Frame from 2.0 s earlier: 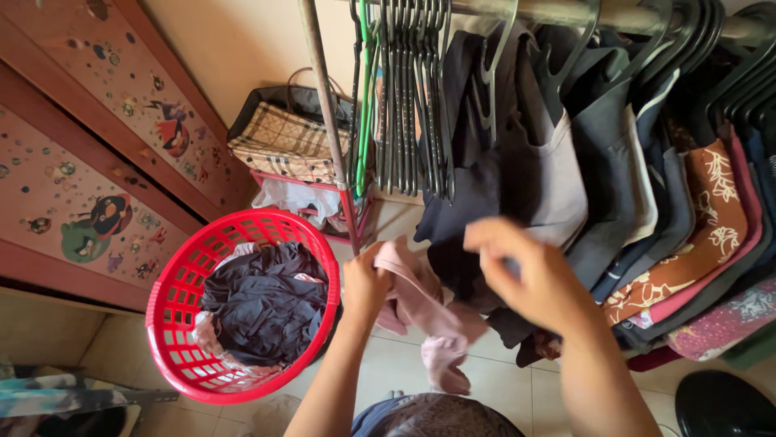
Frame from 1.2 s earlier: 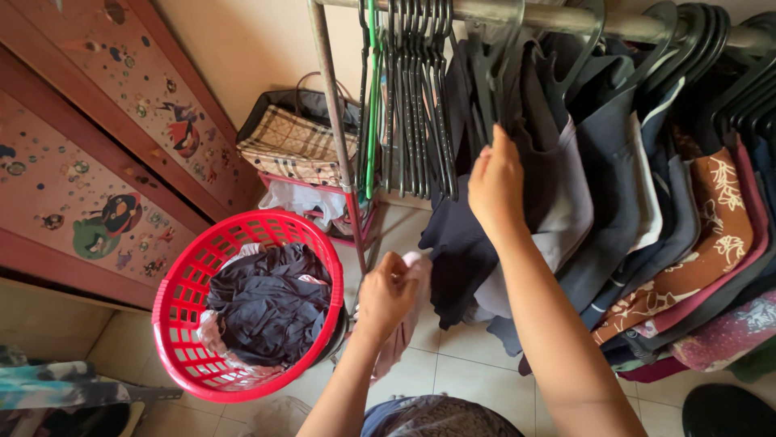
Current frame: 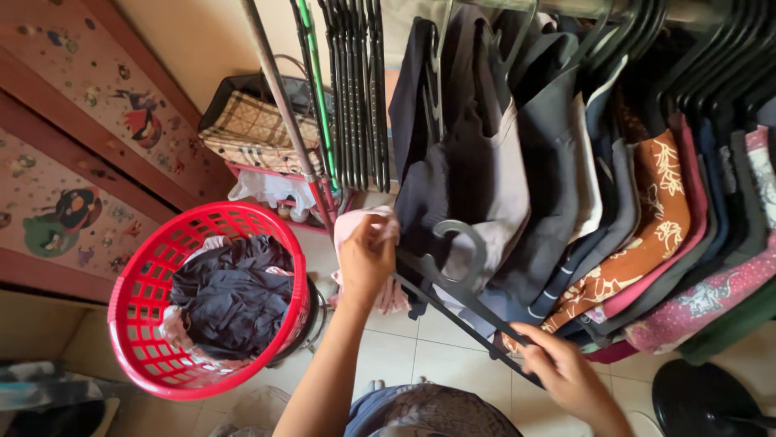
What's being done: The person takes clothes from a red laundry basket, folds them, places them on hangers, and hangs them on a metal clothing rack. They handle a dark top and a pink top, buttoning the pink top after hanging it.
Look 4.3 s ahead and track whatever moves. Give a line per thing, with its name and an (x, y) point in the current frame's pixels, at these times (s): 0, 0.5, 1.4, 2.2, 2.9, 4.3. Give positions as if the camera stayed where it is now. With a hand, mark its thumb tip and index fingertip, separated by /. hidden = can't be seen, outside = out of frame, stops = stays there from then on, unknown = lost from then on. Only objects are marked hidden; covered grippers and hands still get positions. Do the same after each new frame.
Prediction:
pink buttoned top: (378, 261) (393, 283) (400, 296) (357, 303) (376, 303) (411, 333)
black plastic hanger: (455, 291) (476, 302) (489, 312) (446, 303) (384, 267) (429, 290)
left hand: (393, 226)/(385, 224) (407, 267)/(403, 255) (419, 268)/(390, 256) (366, 272)/(338, 254) (312, 252)/(283, 248) (362, 269)/(329, 251)
right hand: (528, 352)/(517, 331) (528, 341)/(514, 333) (550, 355)/(528, 342) (405, 310)/(410, 294) (473, 288)/(471, 282) (517, 304)/(507, 301)

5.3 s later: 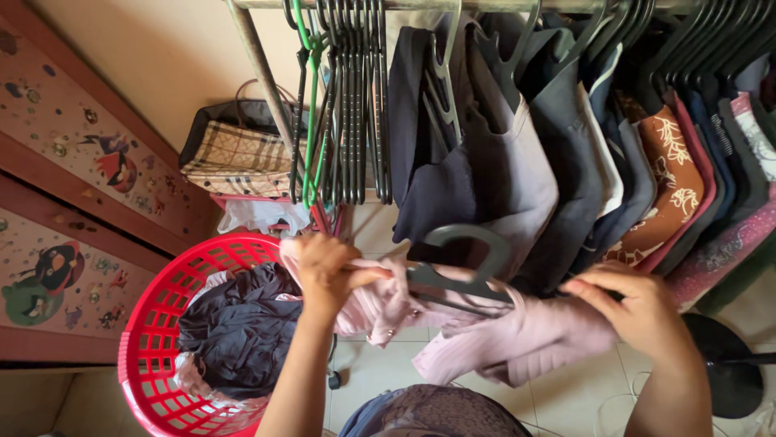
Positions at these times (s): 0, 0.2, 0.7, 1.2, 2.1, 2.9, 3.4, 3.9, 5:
pink buttoned top: (479, 334) (472, 334) (485, 333) (466, 333) (424, 195) (488, 189) (487, 195) (495, 175) (482, 205)
black plastic hanger: (473, 286) (482, 289) (522, 291) (518, 309) (428, 54) (504, 76) (510, 80) stops
left hand: (389, 278)/(356, 259) (403, 269)/(371, 260) (373, 254)/(362, 245) (428, 268)/(421, 227) (435, 156)/(433, 126) (442, 146)/(446, 116) (448, 107)/(449, 88) (450, 111)/(453, 100) (432, 157)/(439, 149)
right hand: (578, 289)/(572, 283) (545, 321)/(544, 303) (562, 313)/(558, 301) (573, 386)/(562, 338) (435, 97)/(435, 68) (522, 125)/(531, 86) (463, 162)/(479, 138) (455, 163)/(454, 154) (454, 155)/(448, 145)

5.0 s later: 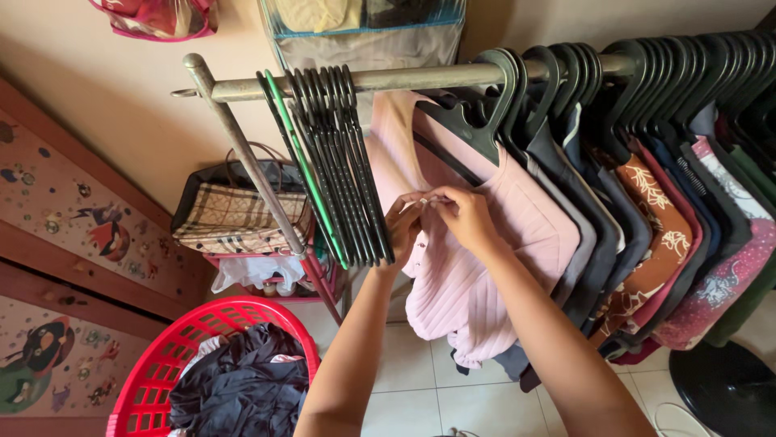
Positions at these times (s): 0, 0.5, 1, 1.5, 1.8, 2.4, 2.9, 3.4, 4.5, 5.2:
pink buttoned top: (467, 249) (467, 249) (466, 247) (466, 243) (465, 244) (467, 248) (467, 250) (471, 250) (473, 226) (475, 222)
left hand: (416, 206)/(422, 198) (419, 206)/(420, 197) (410, 202)/(415, 200) (420, 205)/(423, 200) (417, 204)/(423, 201) (412, 204)/(411, 195) (419, 209)/(417, 198) (418, 212)/(415, 203) (416, 219)/(415, 205) (422, 225)/(423, 216)
right hand: (436, 204)/(429, 196) (430, 200)/(427, 191) (426, 204)/(423, 195) (430, 206)/(432, 201) (426, 204)/(430, 192) (425, 209)/(421, 201) (432, 212)/(435, 214) (431, 216)/(433, 205) (436, 231)/(447, 231) (436, 231)/(442, 232)

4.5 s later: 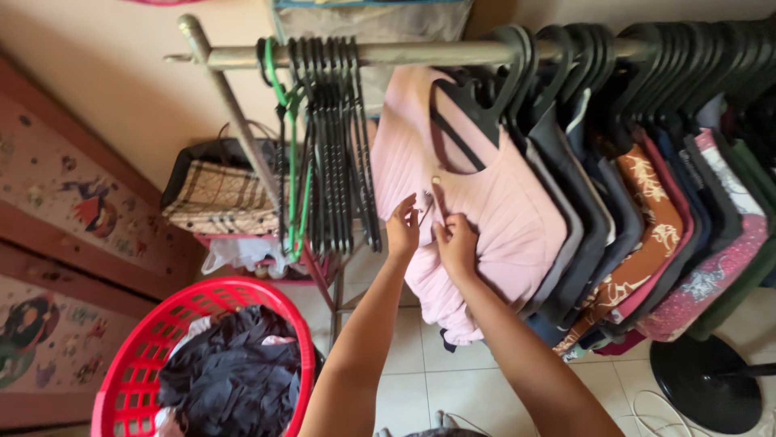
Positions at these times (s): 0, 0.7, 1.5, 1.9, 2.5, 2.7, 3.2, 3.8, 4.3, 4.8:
left hand: (415, 209)/(414, 195) (421, 215)/(422, 207) (420, 224)/(418, 215) (427, 223)/(422, 218) (416, 220)/(416, 217) (406, 225)/(417, 219) (416, 244)/(413, 230) (402, 250)/(398, 247) (415, 256)/(418, 252) (417, 255)/(417, 249)
right hand: (435, 222)/(446, 223) (435, 222)/(441, 223) (427, 226)/(432, 221) (428, 226)/(432, 224) (429, 222)/(428, 219) (420, 231)/(427, 221) (426, 225)/(428, 220) (433, 249)/(442, 237) (422, 258)/(429, 251) (426, 256)/(427, 249)

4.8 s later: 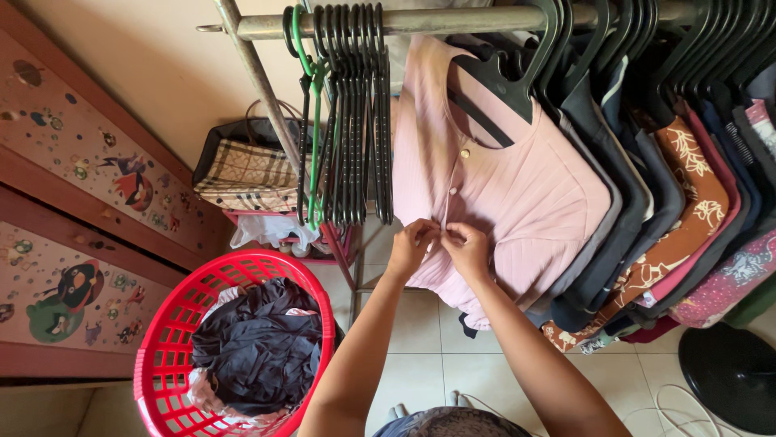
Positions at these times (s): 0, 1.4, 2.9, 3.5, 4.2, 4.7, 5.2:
left hand: (434, 232)/(435, 226) (410, 237)/(414, 231) (434, 267)/(433, 260) (427, 264)/(430, 259) (422, 266)/(430, 262) (415, 285)/(426, 285) (410, 286)/(409, 292)
right hand: (444, 234)/(445, 227) (438, 234)/(446, 228) (441, 266)/(445, 256) (436, 269)/(444, 250) (433, 268)/(436, 264) (440, 270)/(444, 263) (435, 299)/(435, 299)

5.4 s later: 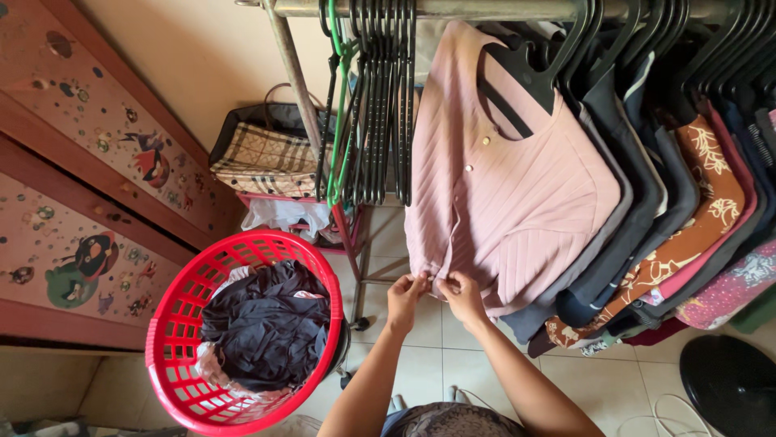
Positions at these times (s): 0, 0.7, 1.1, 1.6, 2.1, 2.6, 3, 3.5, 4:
dark grey garment: (268, 334) (268, 334) (268, 334) (268, 334) (268, 334) (268, 334) (263, 326) (276, 321) (257, 287)
left hand: (421, 275)/(424, 279) (427, 275)/(425, 277) (428, 280)/(430, 281) (427, 272)/(428, 275) (415, 276)/(405, 274) (285, 355)/(276, 348) (296, 334)/(284, 322) (275, 329)/(271, 331) (223, 289)/(213, 290)
right hand: (438, 282)/(438, 282) (441, 276)/(441, 266) (436, 279)/(445, 264) (436, 276)/(444, 272) (437, 284)/(432, 278) (435, 302)/(430, 292) (401, 324)/(397, 308) (323, 355)/(308, 340) (308, 324)/(310, 286)

